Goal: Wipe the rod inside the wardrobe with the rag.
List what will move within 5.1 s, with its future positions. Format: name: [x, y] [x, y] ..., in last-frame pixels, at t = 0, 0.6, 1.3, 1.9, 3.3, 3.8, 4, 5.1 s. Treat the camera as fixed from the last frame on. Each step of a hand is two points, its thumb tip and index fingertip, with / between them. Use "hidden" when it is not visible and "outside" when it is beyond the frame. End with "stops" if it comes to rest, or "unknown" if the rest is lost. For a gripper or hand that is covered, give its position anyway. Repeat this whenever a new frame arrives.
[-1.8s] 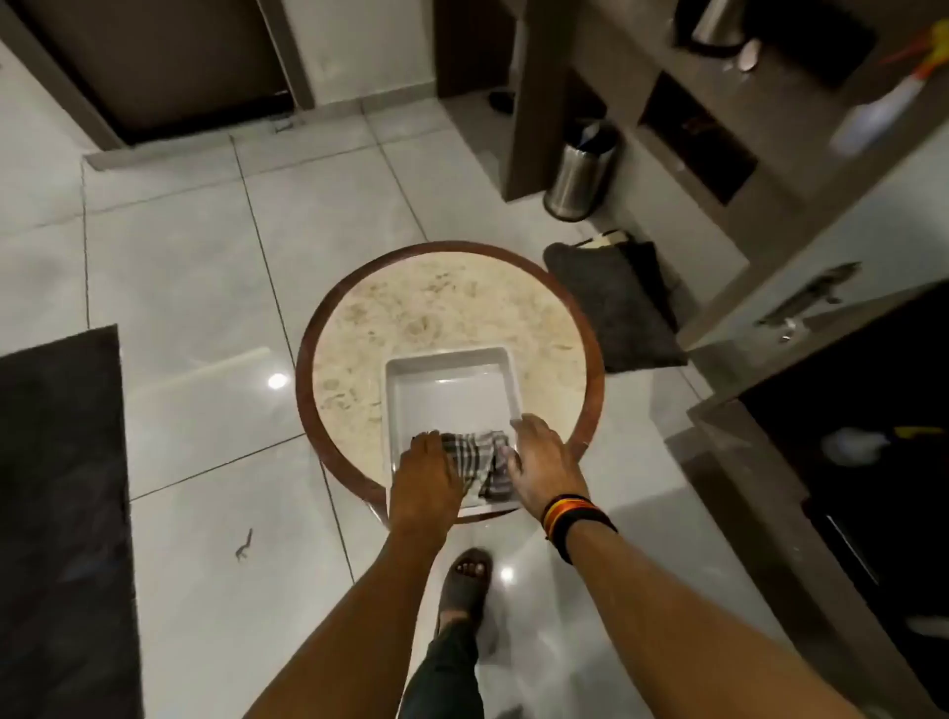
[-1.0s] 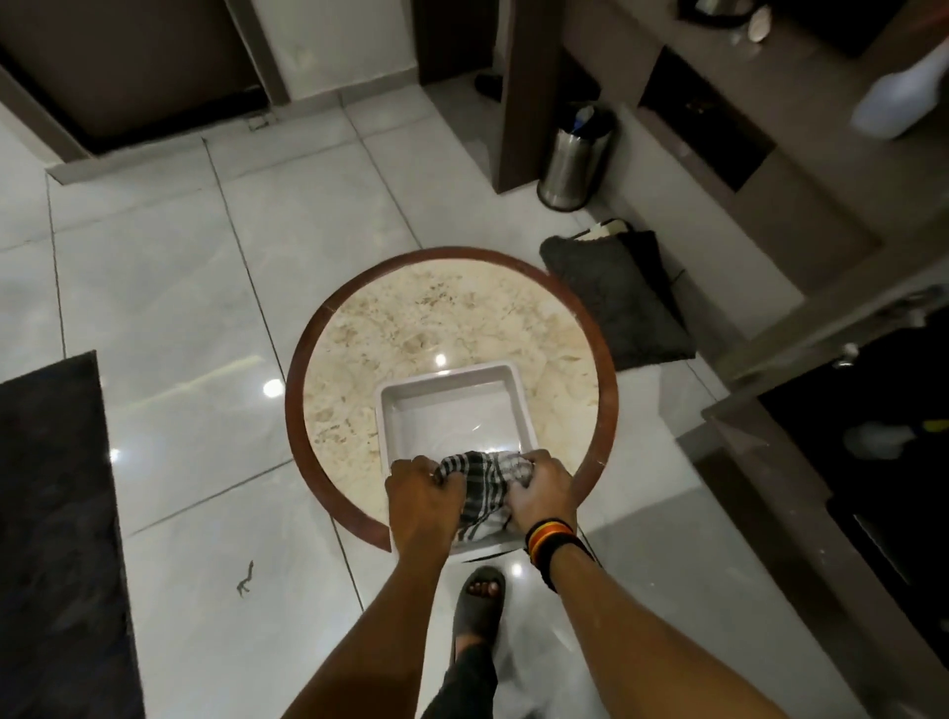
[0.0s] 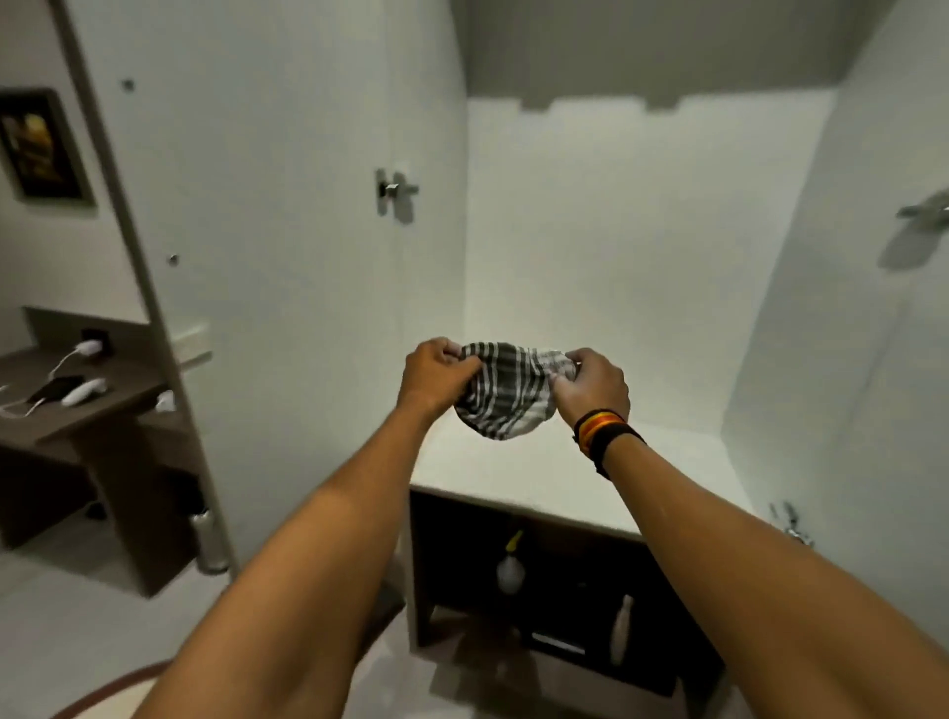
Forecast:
black and white checkered rag: [507, 388] [627, 55] outside outside outside outside outside outside
left hand: [477, 364]/[468, 365] [599, 66]/[587, 45] outside outside outside outside outside outside
right hand: [553, 375]/[565, 360] [697, 53]/[702, 24] outside outside outside outside outside outside

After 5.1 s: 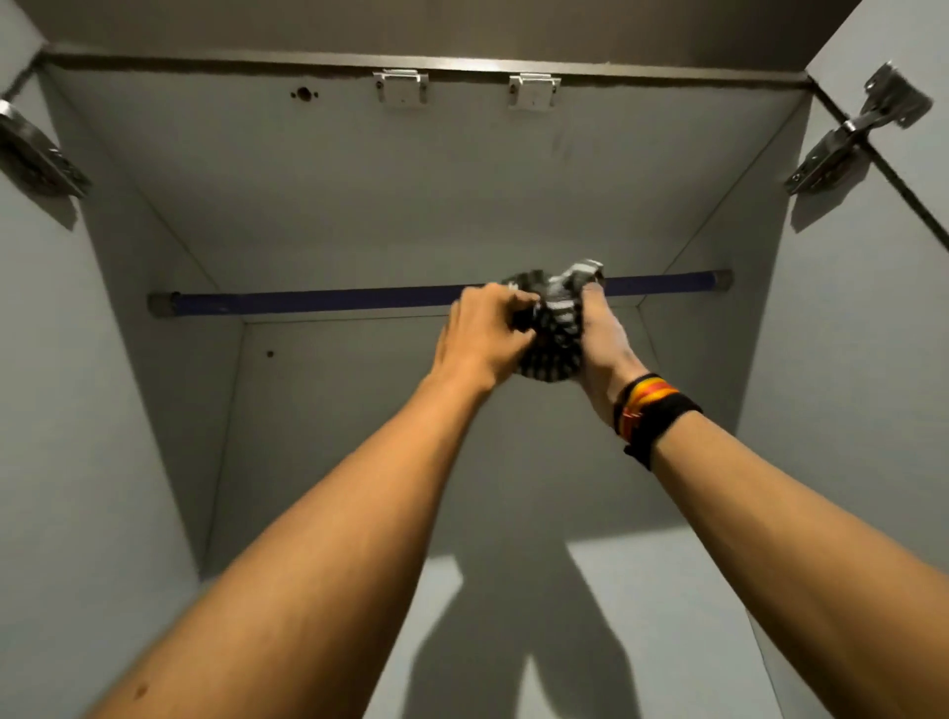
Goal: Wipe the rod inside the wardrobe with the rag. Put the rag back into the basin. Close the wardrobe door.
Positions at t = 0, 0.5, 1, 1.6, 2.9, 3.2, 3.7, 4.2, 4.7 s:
black and white checkered rag: [552, 322] outside hidden hidden hidden hidden hidden hidden hidden
left hand: [525, 338]/[539, 315] [471, 653]/[421, 689] unknown
right hand: [586, 275]/[525, 312] [518, 570]/[422, 640] unknown

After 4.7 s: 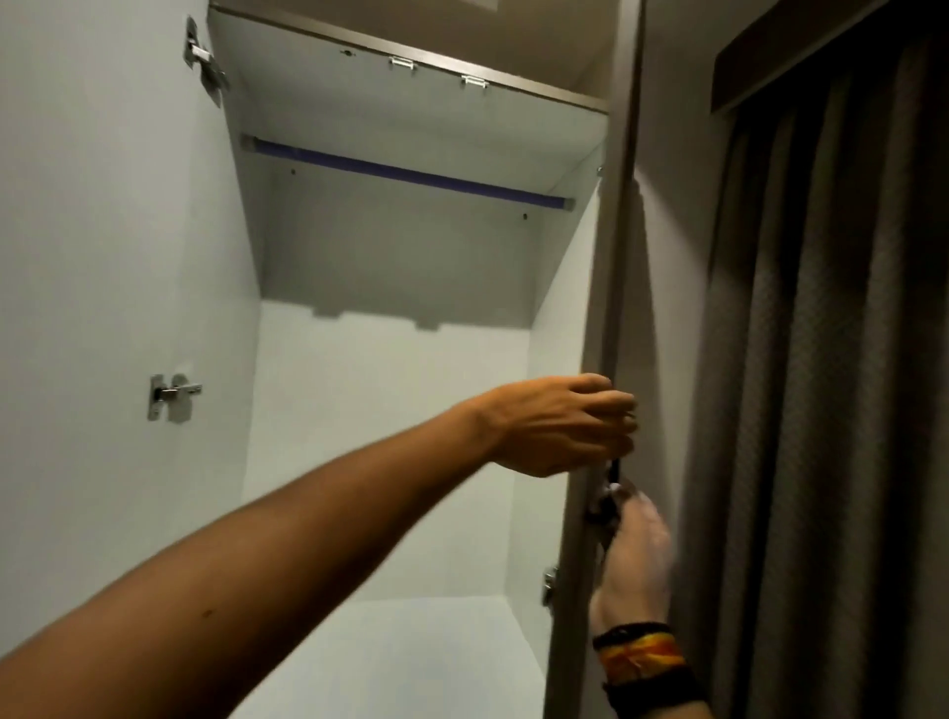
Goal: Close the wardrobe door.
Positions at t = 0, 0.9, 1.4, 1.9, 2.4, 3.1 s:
brown wardrobe door with white inner face: [605, 371] [521, 365] [517, 371] [535, 389] stops
brown wardrobe door with white inner face: [82, 348] [82, 348] [82, 348] [82, 348] outside [238, 355]
left hand: [588, 443]/[619, 436] [431, 405]/[435, 398] [425, 403]/[448, 392] [282, 332]/[243, 261] outside [267, 468]/[290, 481]
right hand: [617, 490]/[603, 481] [443, 442]/[430, 429] [431, 451]/[431, 427] [312, 281]/[337, 228] outside [247, 416]/[263, 403]

